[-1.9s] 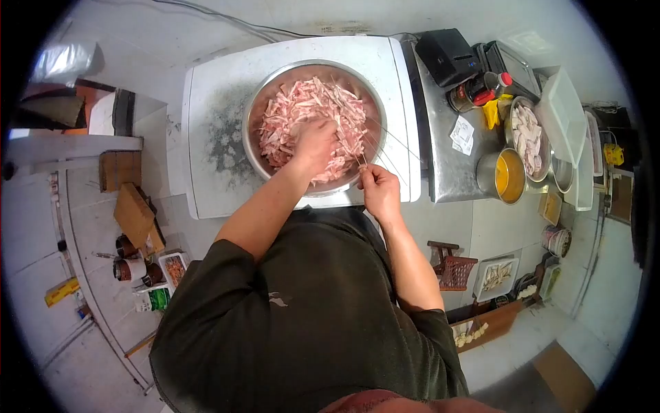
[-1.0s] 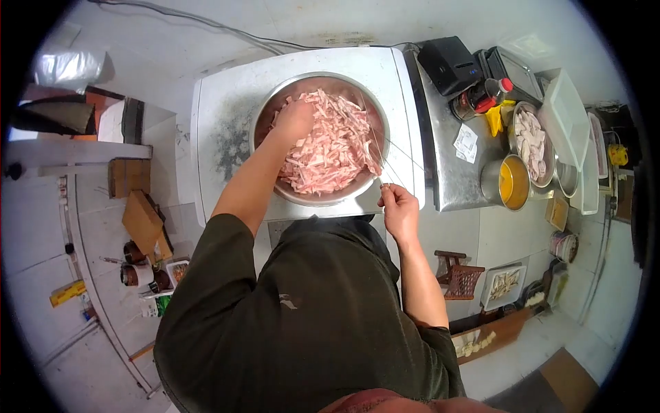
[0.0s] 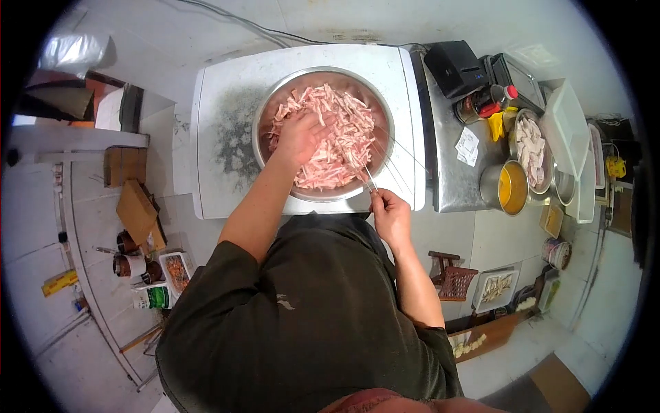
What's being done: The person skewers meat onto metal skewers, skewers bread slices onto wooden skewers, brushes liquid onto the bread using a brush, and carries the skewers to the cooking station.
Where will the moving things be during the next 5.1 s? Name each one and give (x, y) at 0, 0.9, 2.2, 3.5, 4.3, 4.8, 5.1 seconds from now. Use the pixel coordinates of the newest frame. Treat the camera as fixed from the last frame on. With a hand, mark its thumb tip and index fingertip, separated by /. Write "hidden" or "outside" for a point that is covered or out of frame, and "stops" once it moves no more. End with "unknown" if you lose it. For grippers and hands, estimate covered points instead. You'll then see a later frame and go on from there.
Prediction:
bunch of metal skewers: (364, 170) (368, 173) (366, 173) (370, 168) (369, 158) (405, 96) (389, 139)
left hand: (316, 115)/(318, 114) (323, 117)/(324, 116) (334, 118)/(336, 121) (341, 125)/(344, 125) (331, 128)/(335, 126) (296, 124)/(301, 121) (300, 121)/(301, 119)
right hand: (376, 194)/(373, 197) (379, 198)/(377, 197) (373, 194)/(372, 191) (377, 186)/(373, 192) (375, 173)/(372, 179) (416, 129)/(416, 127) (408, 166)/(407, 166)

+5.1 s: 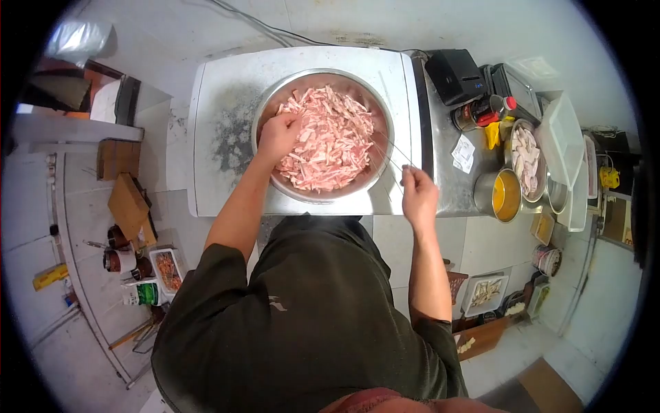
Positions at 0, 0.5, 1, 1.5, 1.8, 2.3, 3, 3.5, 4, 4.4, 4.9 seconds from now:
bunch of metal skewers: (390, 145) (379, 169) (357, 177) (352, 182) (355, 182) (352, 181) (351, 178) (366, 176) (369, 174) (370, 181) (371, 173)
left hand: (301, 122)/(302, 120) (308, 125)/(303, 124) (304, 122)/(309, 118) (310, 121)/(313, 121) (317, 122)/(321, 124) (322, 126)/(328, 127) (321, 125)/(326, 128) (329, 139)/(332, 137) (295, 112)/(293, 108) (300, 106)/(295, 108) (310, 99)/(307, 95)
right hand: (407, 171)/(406, 171) (391, 200)/(388, 199) (368, 201)/(365, 191) (370, 207)/(367, 196) (371, 209)/(369, 200) (364, 203)/(361, 194) (366, 200)/(365, 191) (371, 188)/(367, 180) (377, 199)/(374, 190) (380, 202)/(377, 192) (382, 203)/(380, 194)

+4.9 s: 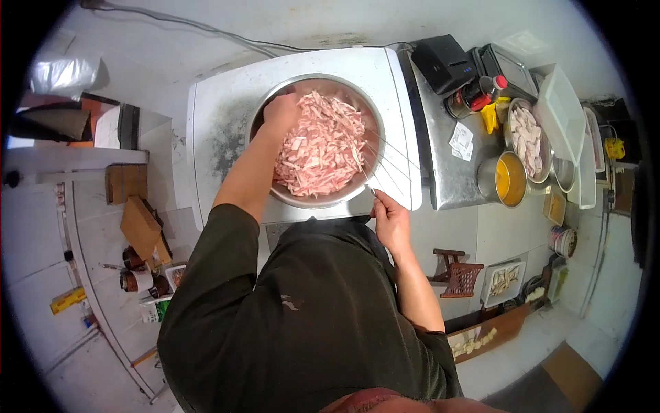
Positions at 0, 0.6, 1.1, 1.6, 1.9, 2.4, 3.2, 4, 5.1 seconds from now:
bunch of metal skewers: (364, 172) (349, 173) (341, 178) (347, 179) (347, 180) (345, 181) (349, 178) (346, 168) (362, 171)
left hand: (298, 107)/(295, 103) (281, 112)/(286, 115) (287, 121)/(289, 118) (298, 122)/(300, 118) (297, 121)/(300, 116) (297, 121)/(299, 117) (299, 120)/(306, 118) (315, 126)/(324, 128) (289, 118)/(285, 119)
right hand: (378, 201)/(375, 192) (363, 195)/(360, 186) (359, 199)/(355, 191) (365, 201)/(362, 191) (365, 201)/(363, 192) (365, 204)/(363, 196) (364, 202)/(361, 191) (359, 187)/(357, 176) (373, 193)/(371, 185)

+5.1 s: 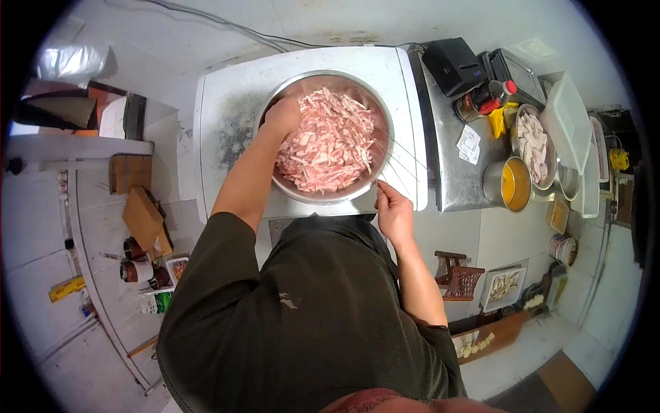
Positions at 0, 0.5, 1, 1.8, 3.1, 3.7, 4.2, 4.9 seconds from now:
bunch of metal skewers: (370, 169) (356, 172) (353, 176) (357, 178) (357, 175) (355, 168) (353, 168) (354, 161)
left hand: (298, 113)/(294, 114) (307, 113)/(310, 113) (305, 117)/(307, 117) (313, 117)/(313, 116) (313, 115)/(314, 118) (314, 113)/(320, 111) (312, 107)/(316, 110) (330, 122)/(336, 119)
right hand: (381, 192)/(379, 183) (372, 194)/(370, 185) (371, 200)/(368, 190) (374, 200)/(372, 191) (372, 197)/(370, 189) (372, 187)/(370, 179) (367, 187)/(366, 178) (368, 183)/(367, 174)

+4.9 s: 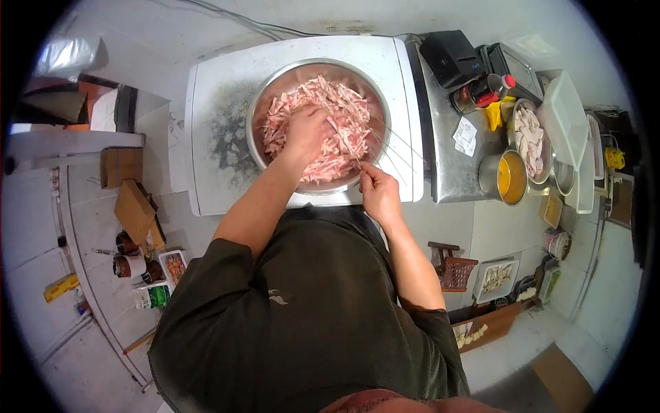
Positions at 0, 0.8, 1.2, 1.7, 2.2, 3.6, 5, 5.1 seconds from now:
bunch of metal skewers: (351, 151) (370, 141) (368, 125) (216, 187) (186, 364) outside hidden hidden
left hand: (326, 110)/(333, 108) (258, 129)/(265, 127) (209, 164)/(215, 160) (244, 219)/(246, 208) (182, 355)/(182, 346) (250, 398)/(249, 395) (240, 347)/(241, 341) (243, 345)/(243, 339)
right hand: (365, 173)/(363, 164) (377, 150)/(395, 127) (387, 148)/(394, 154) (269, 209)/(278, 216) (189, 343)/(191, 342) outside (250, 392)/(252, 391) (254, 376)/(255, 375)

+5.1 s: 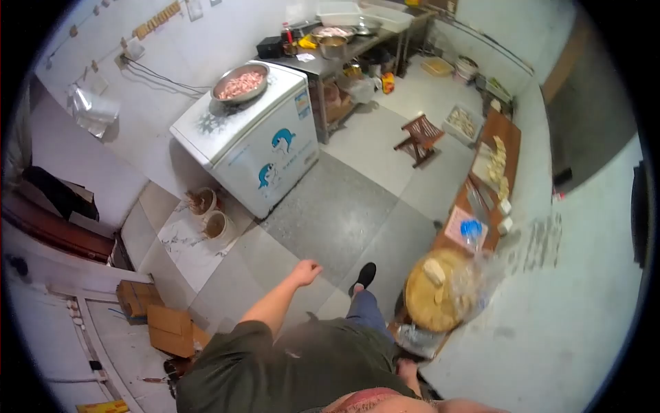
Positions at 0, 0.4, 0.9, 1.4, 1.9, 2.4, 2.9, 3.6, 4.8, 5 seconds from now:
white plastic tub with meat scraps: (338, 13) (338, 13) (338, 13) (338, 13) (338, 13) (338, 13) (338, 13) (338, 13) outside outside
left hand: (317, 268)/(314, 267) (255, 225)/(257, 229) (264, 104)/(265, 108) (317, 57)/(316, 60) (376, 35)/(374, 36) (394, 19)/(393, 22) (396, 18)/(394, 19) (398, 18)/(396, 20) (391, 71)/(394, 74) (393, 73)/(396, 77)
right hand: (394, 360)/(396, 361) (426, 218)/(428, 223) (332, 103)/(335, 104) (377, 50)/(378, 48) outside (429, 48)/(430, 50) (442, 75)/(443, 79) (442, 58)/(442, 58) outside outside

